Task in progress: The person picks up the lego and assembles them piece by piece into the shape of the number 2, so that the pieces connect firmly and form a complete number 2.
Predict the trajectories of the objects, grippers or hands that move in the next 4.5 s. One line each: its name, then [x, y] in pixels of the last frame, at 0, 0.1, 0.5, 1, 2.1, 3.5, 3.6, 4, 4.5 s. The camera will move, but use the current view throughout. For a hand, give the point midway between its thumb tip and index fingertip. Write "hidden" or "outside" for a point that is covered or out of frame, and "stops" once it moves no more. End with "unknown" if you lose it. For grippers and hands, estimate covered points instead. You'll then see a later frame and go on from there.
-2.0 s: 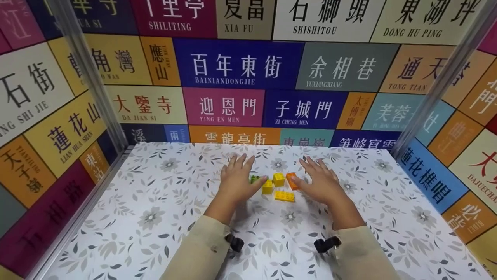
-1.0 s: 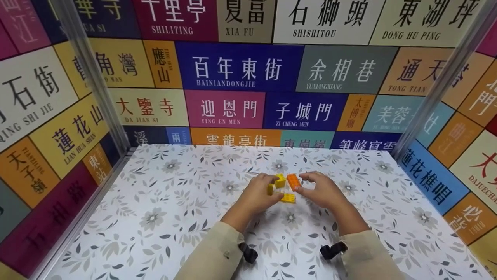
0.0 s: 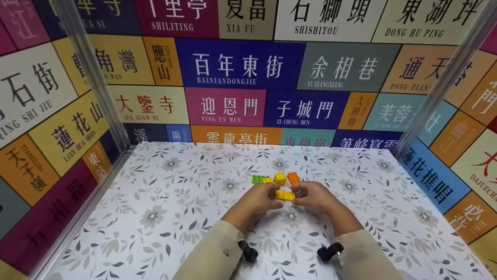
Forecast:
long yellow lego brick: [285, 195] [285, 195] [286, 195] [286, 192] [261, 194] [258, 206] stops
left hand: [286, 194] [286, 193] [286, 192] [283, 187] [258, 188] [256, 202] stops
right hand: [296, 192] [296, 192] [296, 193] [296, 190] [271, 191] [269, 203] [269, 202] [272, 194] [277, 182]

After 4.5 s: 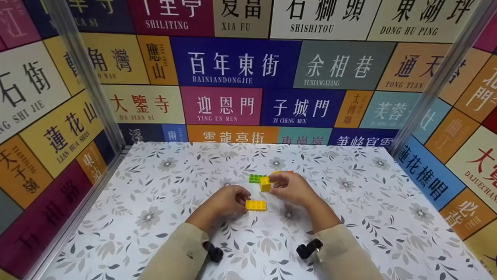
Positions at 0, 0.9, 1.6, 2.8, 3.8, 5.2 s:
square yellow lego brick: [265, 184] [265, 184] [264, 185] [253, 194] [250, 197] [251, 199]
right hand: [274, 181] [270, 176] [270, 177] [260, 186] [257, 192] [257, 193]

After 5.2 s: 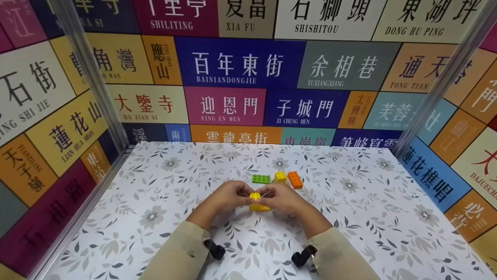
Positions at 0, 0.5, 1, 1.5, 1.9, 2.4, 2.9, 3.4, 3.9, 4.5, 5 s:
orange lego brick: [295, 180] [295, 180] [295, 180] [295, 180] [295, 180] [295, 180] [295, 180] [296, 177] [295, 170] [273, 176] [263, 190]
right hand: [260, 193] [261, 193] [261, 193] [282, 175] [300, 168] [302, 173] [301, 177] [303, 174] [302, 167] [282, 173] [272, 186]

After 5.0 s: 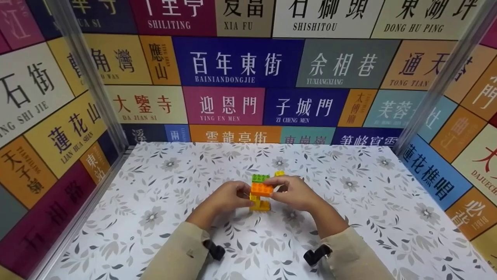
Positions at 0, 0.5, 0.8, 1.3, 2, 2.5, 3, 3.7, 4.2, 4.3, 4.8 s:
right hand: [272, 185] [271, 188] [270, 189] [270, 189] [271, 188] [271, 187] [271, 187] [271, 188] [272, 186] [273, 184] [288, 169]

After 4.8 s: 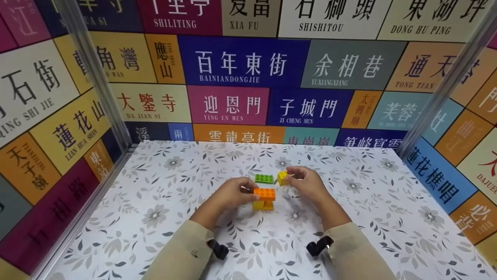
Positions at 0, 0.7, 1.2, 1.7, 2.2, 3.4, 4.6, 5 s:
square yellow lego brick: [283, 178] [283, 178] [283, 178] [283, 176] [276, 178] [271, 186] stops
right hand: [291, 170] [288, 170] [289, 169] [287, 168] [280, 170] [275, 180] stops

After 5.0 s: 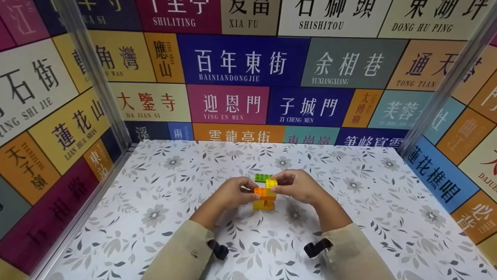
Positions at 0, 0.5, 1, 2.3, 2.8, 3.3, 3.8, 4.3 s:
flat green lego brick: [263, 177] [263, 177] [263, 177] [263, 177] [264, 178] [270, 175] [272, 168] [270, 170]
right hand: [276, 181] [276, 181] [276, 181] [278, 171] [275, 173] [282, 171] [285, 164] [284, 167]

